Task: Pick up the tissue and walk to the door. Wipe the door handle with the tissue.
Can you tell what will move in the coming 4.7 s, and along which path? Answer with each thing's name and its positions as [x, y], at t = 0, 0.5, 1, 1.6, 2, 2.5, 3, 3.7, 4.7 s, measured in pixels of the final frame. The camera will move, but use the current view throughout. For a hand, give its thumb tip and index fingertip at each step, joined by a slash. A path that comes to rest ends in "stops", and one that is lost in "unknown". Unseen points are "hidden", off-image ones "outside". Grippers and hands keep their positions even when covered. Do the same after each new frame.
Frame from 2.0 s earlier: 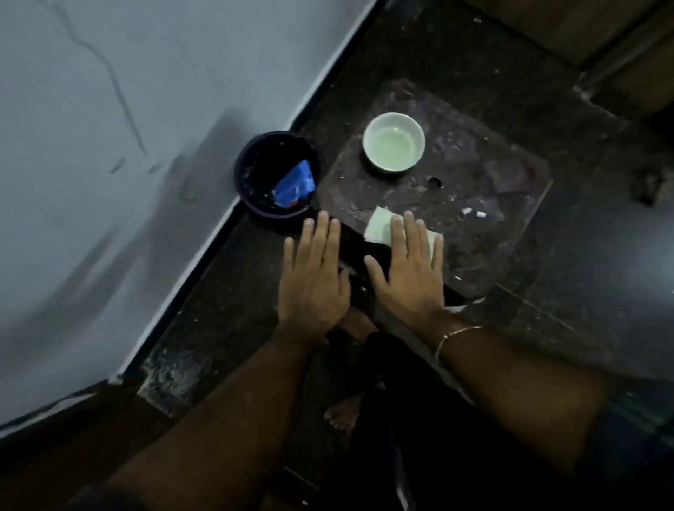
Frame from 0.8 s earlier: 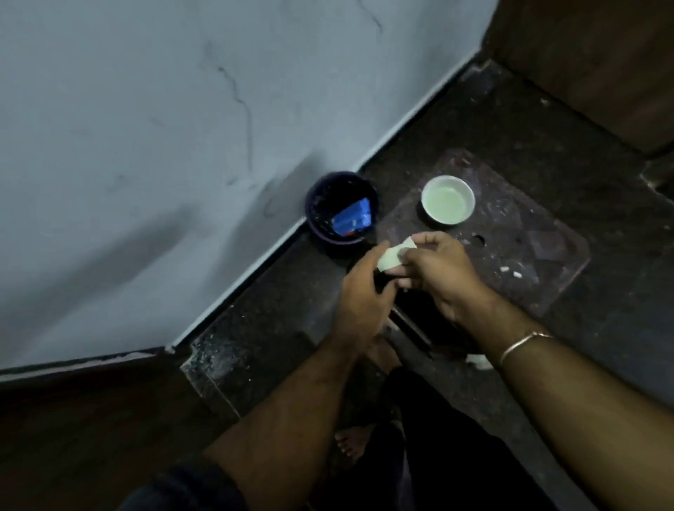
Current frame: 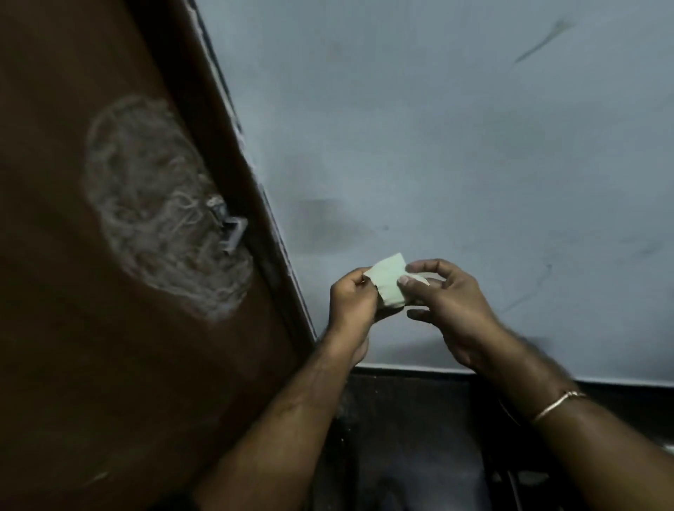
pale green tissue: [391, 280] [313, 211] [295, 192] [246, 238] [247, 240] [222, 238] [230, 237] [225, 245] [229, 245]
left hand: [387, 282]/[391, 275] [297, 208]/[319, 200] [290, 187]/[293, 187] [242, 238]/[237, 234] [224, 247]/[225, 245] [214, 247]/[220, 244] [217, 250]/[215, 241] [217, 260]/[213, 247] [217, 259]/[214, 245]
right hand: [399, 278]/[406, 271] [313, 201]/[325, 193] [297, 187]/[286, 190] [251, 234]/[244, 232] [248, 237]/[245, 237] [232, 247]/[218, 242] [237, 240]/[231, 241] [235, 244]/[230, 246] [227, 239]/[225, 245]

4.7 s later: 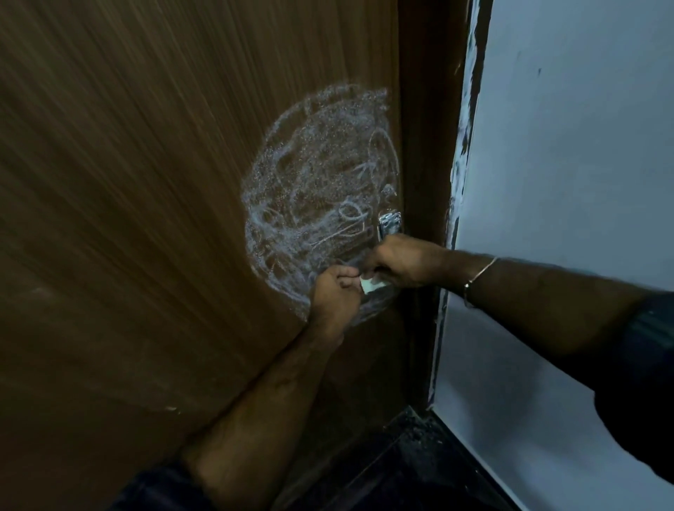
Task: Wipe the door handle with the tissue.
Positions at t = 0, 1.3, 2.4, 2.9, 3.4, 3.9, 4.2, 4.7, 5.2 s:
pale green tissue: [372, 283] [396, 262] [390, 270] [387, 265] [371, 284] [380, 277] [373, 269] [384, 269] [379, 258]
left hand: [355, 286]/[358, 273] [369, 281]/[371, 275] [366, 280]/[372, 277] [362, 279]/[364, 266] [361, 283]/[364, 269] [366, 260]/[377, 273] [367, 263]/[364, 265] [372, 254]/[371, 246] [378, 251]/[381, 239]
right hand: [375, 275]/[370, 278] [402, 271]/[397, 263] [392, 270]/[397, 267] [396, 257]/[392, 252] [379, 285]/[374, 274] [381, 284]/[375, 269] [386, 253]/[376, 254] [396, 256]/[393, 255] [390, 265]/[381, 243]

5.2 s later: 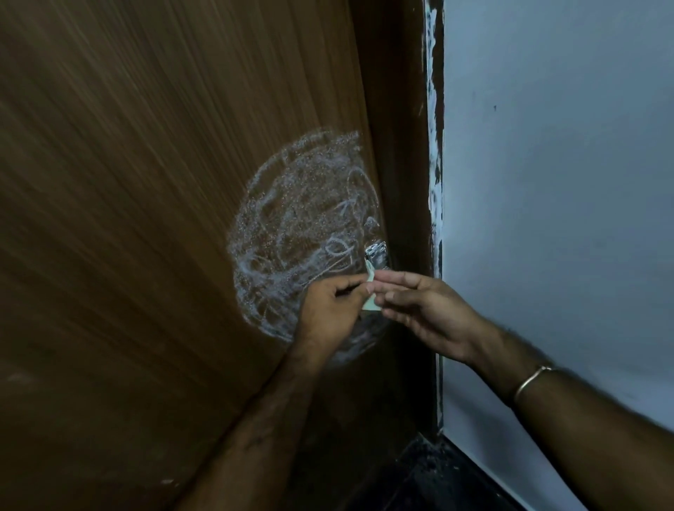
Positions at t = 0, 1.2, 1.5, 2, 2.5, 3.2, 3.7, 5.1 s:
pale green tissue: [371, 291] [380, 298] [389, 294] [390, 308] [398, 310] [384, 269] [390, 274] [416, 281]
left hand: [369, 284]/[370, 272] [358, 287]/[365, 281] [360, 281]/[353, 274] [380, 299]/[388, 299] [376, 300]/[384, 303] [370, 301]/[379, 296] [371, 300]/[378, 297] [370, 300]/[370, 298]
right hand: [383, 297]/[371, 276] [402, 277]/[389, 277] [398, 284]/[382, 280] [387, 299]/[390, 283] [402, 308]/[395, 303] [388, 282]/[378, 276] [404, 280]/[390, 271] [421, 282]/[421, 270]

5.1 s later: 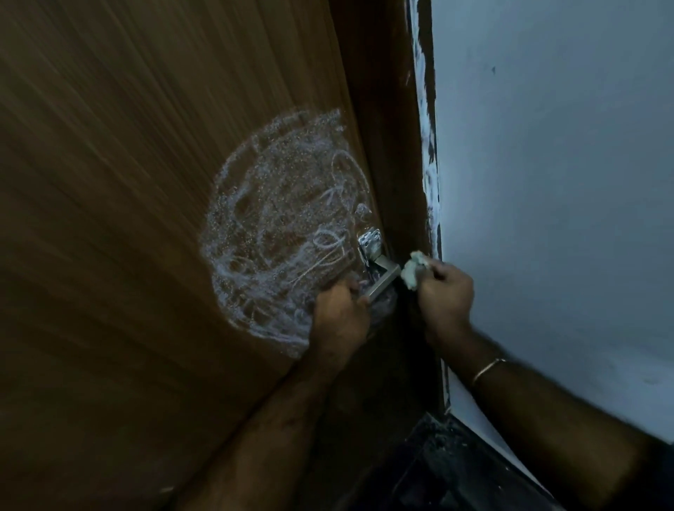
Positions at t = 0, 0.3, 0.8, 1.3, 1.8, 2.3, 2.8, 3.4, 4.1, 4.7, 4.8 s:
pale green tissue: [414, 270] [373, 281] [361, 292] [373, 310] [390, 290] [379, 281] [400, 272] [375, 276] [369, 288] [380, 275] [377, 276]
left hand: [365, 293]/[366, 291] [355, 294]/[368, 297] [363, 311]/[374, 305] [368, 314]/[378, 303] [360, 305]/[368, 297] [357, 303]/[364, 293] [358, 303]/[366, 293] [357, 302]/[368, 292] [356, 303]/[366, 293] [371, 310]/[378, 279] [370, 314]/[375, 278]
right hand: [419, 271]/[419, 257] [382, 302]/[374, 281] [365, 315]/[360, 307] [367, 319]/[360, 302] [388, 297]/[388, 284] [387, 286]/[386, 272] [386, 288]/[388, 274] [368, 297]/[369, 281] [370, 297]/[373, 290] [376, 290]/[382, 279] [381, 289]/[387, 275]

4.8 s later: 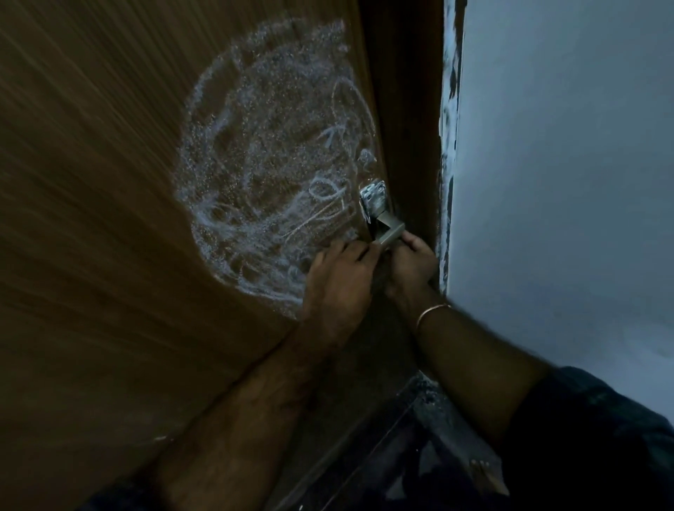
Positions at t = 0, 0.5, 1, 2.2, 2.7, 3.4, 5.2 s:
pale green tissue: [380, 233] [367, 237] hidden [368, 190] [366, 199] [354, 200] [369, 190]
left hand: [370, 273]/[378, 234] [373, 277]/[377, 239] [367, 270]/[373, 240] [371, 268]/[373, 247] [369, 265]/[374, 246] [381, 292]/[364, 245] [385, 284]/[367, 251]
right hand: [383, 247]/[390, 233] [369, 250]/[360, 247] [397, 243]/[395, 229] [368, 218]/[359, 194] [384, 218]/[370, 201] [377, 206]/[368, 195] [378, 189]/[360, 178]

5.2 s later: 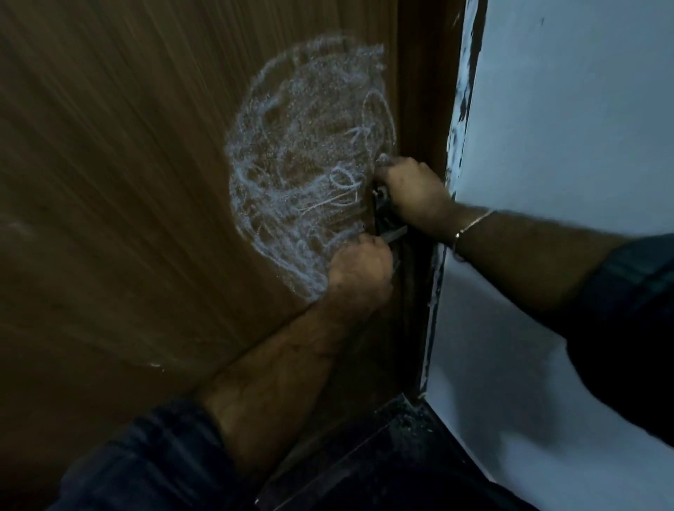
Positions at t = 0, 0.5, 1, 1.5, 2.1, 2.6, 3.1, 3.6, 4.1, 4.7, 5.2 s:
pale green tissue: [380, 190] [386, 191] [381, 202] [380, 202] [387, 197] [384, 187] [385, 202] [389, 204] [393, 207] [391, 232] [389, 252]
left hand: [378, 271]/[369, 242] [382, 282]/[374, 238] [369, 289]/[371, 237] [372, 291]/[372, 242] [373, 288]/[373, 240] [371, 290]/[374, 240] [375, 291]/[373, 243] [367, 283]/[368, 249] [369, 280]/[369, 245] [366, 280]/[374, 236] [359, 281]/[374, 237]
right hand: [388, 190]/[375, 179] [396, 205]/[388, 193] [392, 207]/[389, 201] [388, 207]/[388, 200] [395, 205]/[392, 196] [397, 193]/[390, 187] [392, 209]/[388, 204] [374, 235]/[374, 230] [399, 218]/[397, 193] [372, 256]/[368, 250] [382, 263]/[389, 254]

